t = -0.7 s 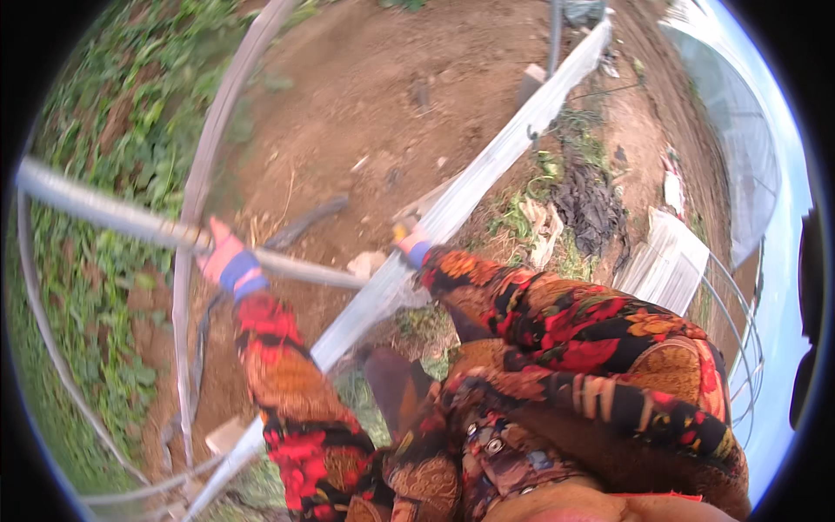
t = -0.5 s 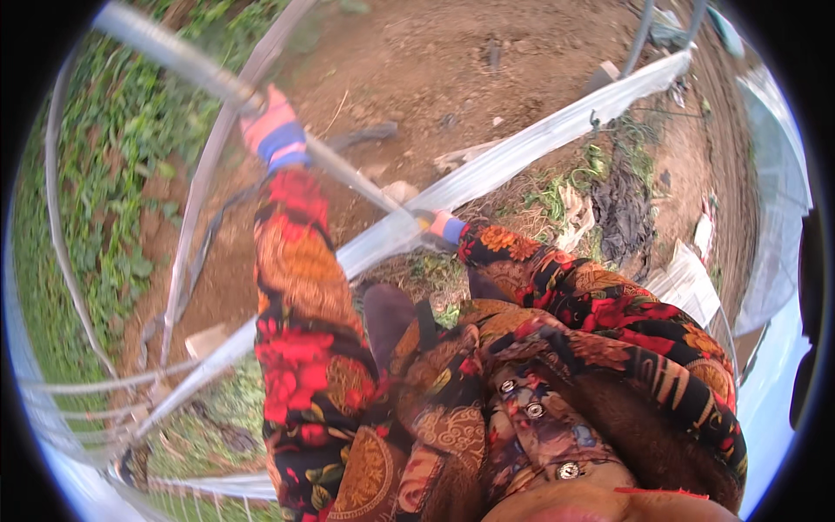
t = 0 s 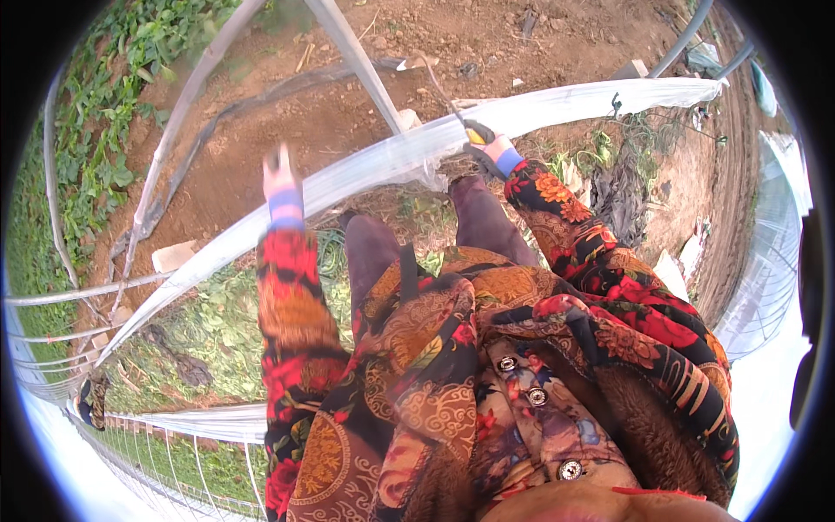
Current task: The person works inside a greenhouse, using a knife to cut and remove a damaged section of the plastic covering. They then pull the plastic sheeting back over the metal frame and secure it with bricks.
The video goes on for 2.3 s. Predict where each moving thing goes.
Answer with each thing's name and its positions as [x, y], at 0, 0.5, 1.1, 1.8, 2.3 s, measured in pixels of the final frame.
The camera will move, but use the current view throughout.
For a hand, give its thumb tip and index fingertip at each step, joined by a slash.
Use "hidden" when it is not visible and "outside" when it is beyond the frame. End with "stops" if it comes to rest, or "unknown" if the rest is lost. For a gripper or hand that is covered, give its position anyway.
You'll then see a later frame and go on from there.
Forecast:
sickle knife with yellow handle: [459, 119] [462, 124] [464, 129] [486, 154] [275, 234]
left hand: [288, 152]/[272, 150] [401, 391]/[390, 386] [410, 392]/[399, 385] [368, 321]/[354, 315] [264, 270]/[281, 242]
right hand: [465, 149]/[467, 120] [469, 129]/[480, 114] [472, 148]/[475, 133] [499, 188]/[504, 182] [297, 276]/[295, 256]

